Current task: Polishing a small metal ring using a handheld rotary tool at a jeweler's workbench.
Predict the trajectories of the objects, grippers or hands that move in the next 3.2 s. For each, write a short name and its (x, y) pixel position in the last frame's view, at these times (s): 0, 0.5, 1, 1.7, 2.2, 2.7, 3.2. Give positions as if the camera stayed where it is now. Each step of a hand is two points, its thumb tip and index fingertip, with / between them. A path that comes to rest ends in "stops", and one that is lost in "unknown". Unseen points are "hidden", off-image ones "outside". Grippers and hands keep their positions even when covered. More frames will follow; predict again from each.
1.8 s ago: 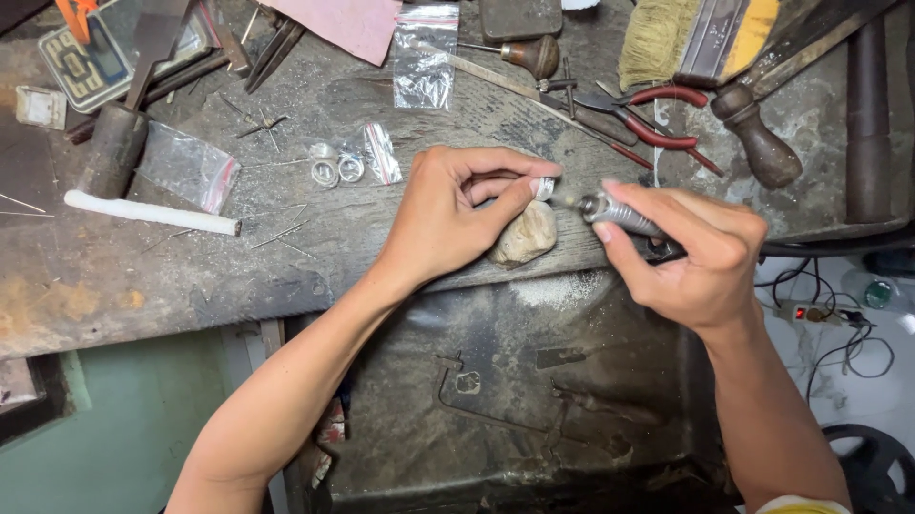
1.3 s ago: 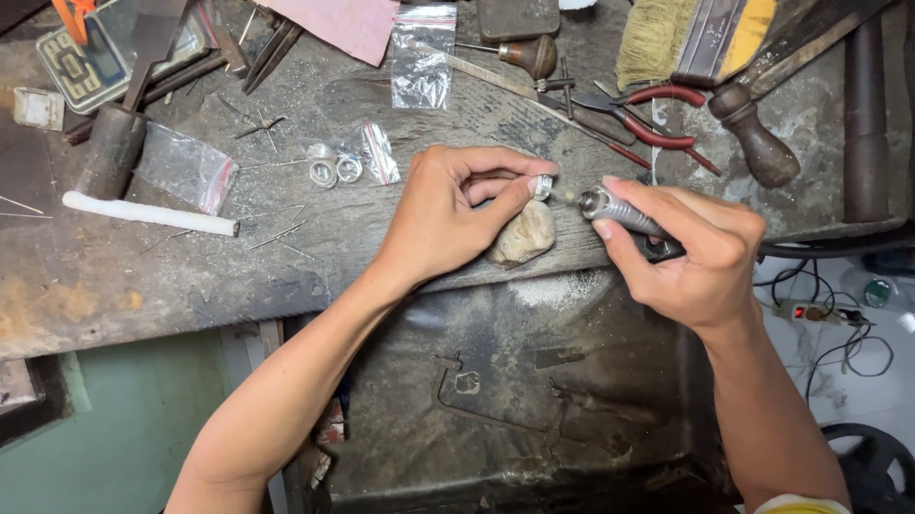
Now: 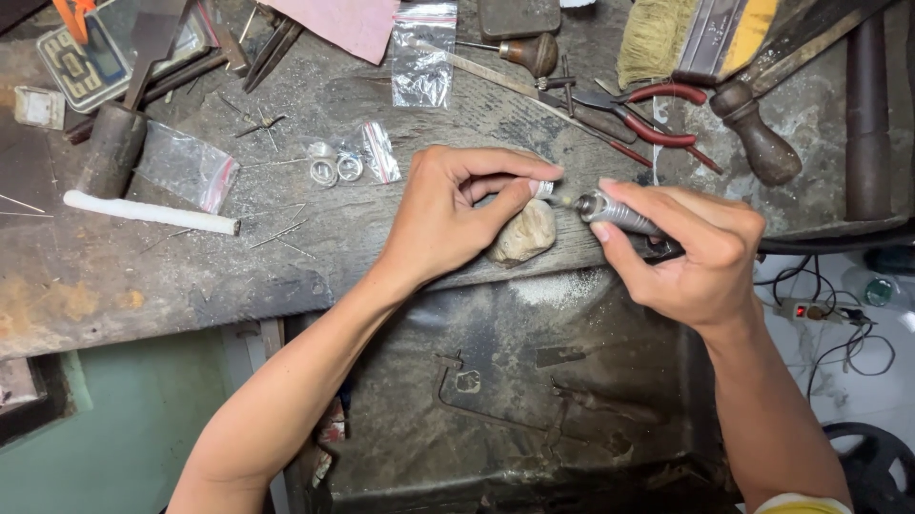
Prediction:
silver rotary tool handpiece: (616, 213) (621, 209) (619, 212) (634, 218) (647, 195) stops
left hand: (533, 183)/(559, 171) (533, 182)/(560, 172) (533, 183)/(561, 173) (536, 179)/(558, 164) (540, 178)/(555, 147) (529, 183)/(553, 171) (543, 188)/(540, 163)
right hand: (600, 215)/(607, 186) (604, 209)/(613, 179) (602, 212)/(611, 182) (619, 216)/(629, 189) (634, 192)/(645, 165) (628, 185)/(639, 158) (628, 185)/(638, 158)

